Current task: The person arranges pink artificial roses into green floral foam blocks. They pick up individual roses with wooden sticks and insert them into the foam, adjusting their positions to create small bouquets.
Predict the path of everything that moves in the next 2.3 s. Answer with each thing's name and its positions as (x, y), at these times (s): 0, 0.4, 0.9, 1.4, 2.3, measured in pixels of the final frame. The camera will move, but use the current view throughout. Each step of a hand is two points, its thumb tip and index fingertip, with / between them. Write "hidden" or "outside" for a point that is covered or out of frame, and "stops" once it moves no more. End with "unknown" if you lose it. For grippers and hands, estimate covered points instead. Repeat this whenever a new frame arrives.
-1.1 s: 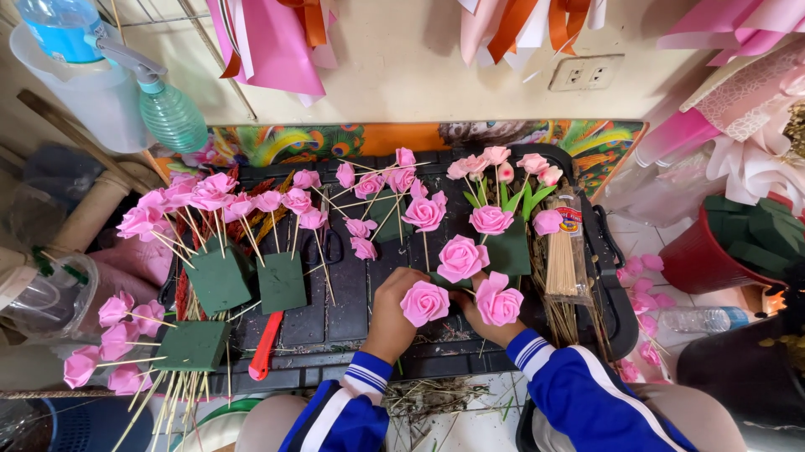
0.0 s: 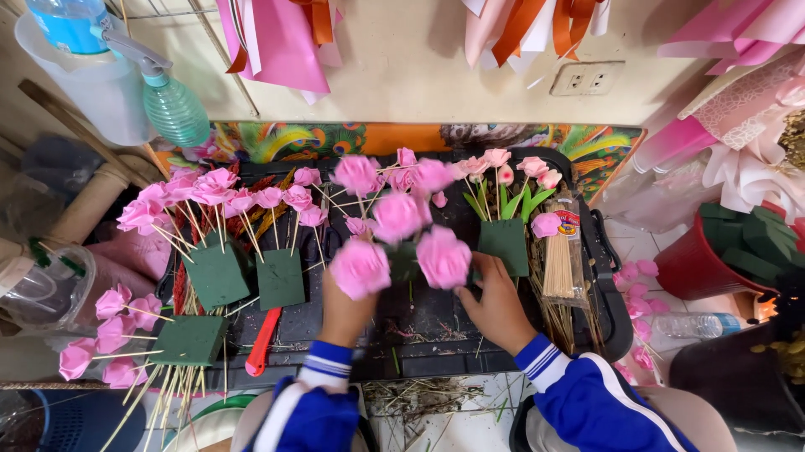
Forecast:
green foam block with pink roses: (400, 245) (174, 279) (166, 265) (171, 260) (162, 255)
left hand: (380, 267)/(371, 250) (170, 304)/(163, 291) (160, 285)/(150, 269) (175, 286)/(145, 271) (185, 372)/(129, 362)
right hand: (457, 291)/(467, 257) (455, 295)/(460, 260) (449, 302)/(454, 268) (449, 305)/(455, 270) (368, 235)/(411, 200)

